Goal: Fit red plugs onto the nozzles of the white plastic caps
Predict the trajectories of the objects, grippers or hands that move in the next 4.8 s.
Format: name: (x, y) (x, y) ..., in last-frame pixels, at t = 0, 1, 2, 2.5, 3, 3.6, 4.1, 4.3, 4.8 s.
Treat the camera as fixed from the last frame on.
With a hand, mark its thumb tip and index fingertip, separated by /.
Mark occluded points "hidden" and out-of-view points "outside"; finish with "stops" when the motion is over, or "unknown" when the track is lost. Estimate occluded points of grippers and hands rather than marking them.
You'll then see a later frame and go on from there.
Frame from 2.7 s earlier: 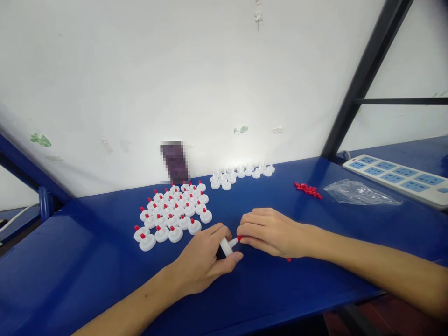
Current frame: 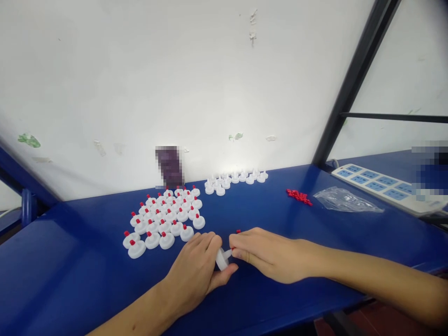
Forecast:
white plastic nozzle cap: (223, 259) (231, 282) (228, 232) (233, 224) (218, 223) (204, 217) stops
small red plug: (232, 250) (242, 268) (230, 233) (233, 218) (218, 216) (203, 212) stops
white plastic nozzle cap: (221, 190) (221, 190) (221, 190) (221, 190) (221, 190) (221, 190) (221, 189) (218, 196) (210, 244)
left hand: (233, 258)/(219, 261) (237, 264)/(226, 303) (222, 249)/(227, 253) (229, 260)/(235, 257) (234, 269)/(240, 245) (227, 255)/(230, 235) (231, 262)/(239, 256) (229, 258)/(231, 259) (220, 250)/(225, 230)
right hand: (232, 254)/(248, 262) (246, 278)/(252, 283) (236, 234)/(234, 236) (241, 220)/(242, 225) (241, 221)/(229, 214) (241, 211)/(232, 203) (220, 188)/(220, 185) (216, 192)/(216, 194) (227, 253)/(219, 260)

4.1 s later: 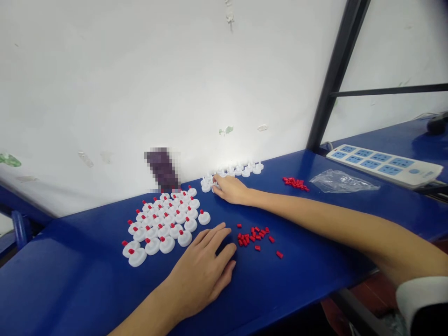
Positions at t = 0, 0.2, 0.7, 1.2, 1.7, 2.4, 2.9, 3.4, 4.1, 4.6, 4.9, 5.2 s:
white plastic nozzle cap: (216, 188) (213, 195) (201, 250) (220, 247) (225, 253) (223, 251) (219, 244) (218, 243) (216, 245) (217, 250) (219, 248) (220, 253)
small red plug: (239, 226) (239, 226) (239, 226) (238, 227) (237, 227) (231, 230) (229, 229) (228, 231) (229, 234) (230, 241) stops
left hand: (230, 261)/(238, 253) (227, 257)/(230, 257) (217, 251)/(221, 230) (230, 252)/(220, 256) (231, 260)/(223, 260) (231, 256)/(221, 261) (227, 249)/(225, 247) (226, 248)/(226, 242) (225, 248)/(223, 248) (224, 254)/(224, 256) (226, 253)/(225, 252) (226, 256)/(227, 254)
right hand: (214, 186)/(215, 183) (211, 191)/(211, 193) (222, 255)/(215, 263) (227, 238)/(226, 237) (236, 226)/(235, 223) (232, 236)/(232, 234) (228, 235)/(230, 230) (227, 235)/(228, 233) (233, 239)/(231, 239) (236, 236)/(237, 243) (237, 238)/(238, 245) (231, 243)/(239, 254)

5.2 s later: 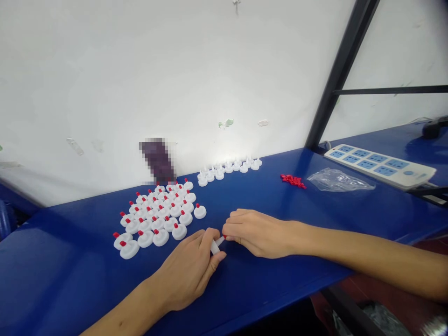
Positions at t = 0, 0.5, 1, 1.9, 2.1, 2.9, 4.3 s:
white plastic nozzle cap: (216, 246) (217, 247) (220, 247) (221, 252) (222, 253) (227, 261) (215, 233)
white plastic nozzle cap: (244, 168) (244, 168) (244, 168) (244, 168) (244, 168) (244, 168) (230, 192)
left hand: (221, 250)/(223, 247) (221, 250)/(224, 247) (219, 247)/(221, 244) (223, 248)/(219, 251) (224, 250)/(226, 247) (233, 270)/(236, 267) (214, 235)/(220, 237)
right hand: (227, 237)/(235, 247) (227, 238)/(240, 246) (224, 237)/(241, 242) (222, 250)/(242, 250) (223, 248)/(243, 251) (229, 256)/(242, 260) (237, 197)/(223, 190)

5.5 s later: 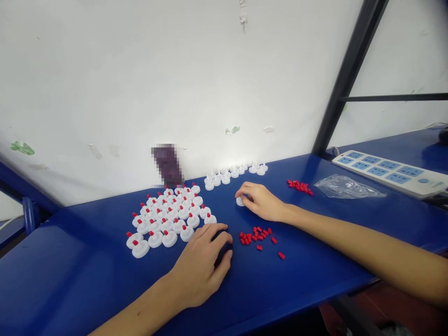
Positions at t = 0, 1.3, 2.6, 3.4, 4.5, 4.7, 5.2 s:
white plastic nozzle cap: (240, 201) (226, 250) (227, 250) (226, 253) (220, 273) (220, 273) (221, 270)
left hand: (226, 252)/(234, 247) (235, 255)/(228, 250) (234, 255)/(233, 247) (235, 259)/(225, 257) (232, 287)/(218, 283) (230, 289)/(218, 283) (226, 275)/(220, 271)
right hand: (244, 197)/(236, 200) (241, 235)/(250, 238) (237, 246)/(231, 247) (238, 249)/(235, 248) (234, 263)/(241, 260) (236, 262)/(240, 262) (236, 260)/(242, 269)

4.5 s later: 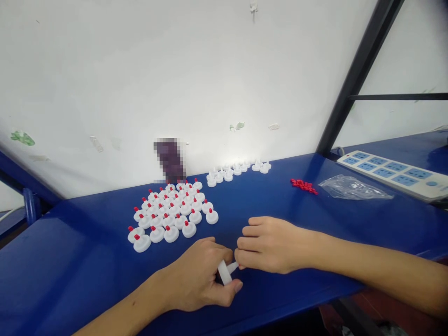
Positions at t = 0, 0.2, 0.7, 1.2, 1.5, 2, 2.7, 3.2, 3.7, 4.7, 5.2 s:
white plastic nozzle cap: (226, 272) (225, 272) (227, 270) (230, 262) (229, 255) (229, 270) (234, 213) (229, 217) (227, 223) (220, 217) (220, 217)
small red plug: hidden hidden hidden hidden hidden (242, 261) (242, 210) (237, 213) (228, 218) (220, 211) (220, 211)
left hand: (236, 284)/(221, 280) (233, 286)/(222, 280) (229, 272)/(223, 268) (234, 255)/(227, 256) (236, 251)/(226, 252) (250, 281)/(224, 284) (239, 267)/(244, 269) (240, 267)/(251, 256) (239, 267)/(250, 256) (240, 267)/(253, 248) (237, 273)/(247, 252)
right hand: (239, 261)/(245, 258) (241, 260)/(244, 260) (240, 258)/(246, 267) (240, 258)/(252, 265) (236, 248)/(255, 257) (245, 271)/(249, 272) (242, 214)/(246, 217) (239, 216)/(239, 218) (235, 223)/(225, 219) (245, 230)/(248, 231) (237, 210)/(240, 210)

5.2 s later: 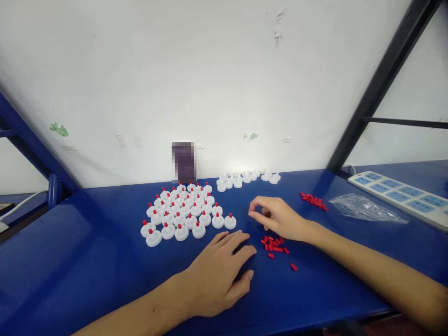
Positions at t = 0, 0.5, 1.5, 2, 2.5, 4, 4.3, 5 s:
white plastic nozzle cap: hidden hidden (241, 192) (240, 234) (244, 252) (245, 253) (240, 261) (248, 301)
left hand: (250, 276)/(260, 257) (251, 273)/(259, 253) (243, 262)/(250, 250) (242, 250)/(244, 224) (250, 261)/(241, 254) (248, 247)/(241, 266) (240, 239)/(231, 267) (246, 303)/(243, 311)
right hand: (250, 215)/(253, 216) (247, 197)/(240, 186) (247, 191)/(247, 194) (254, 239)/(248, 243) (253, 237)/(245, 224) (250, 259)/(261, 259) (243, 266)/(255, 265) (253, 311)/(260, 325)

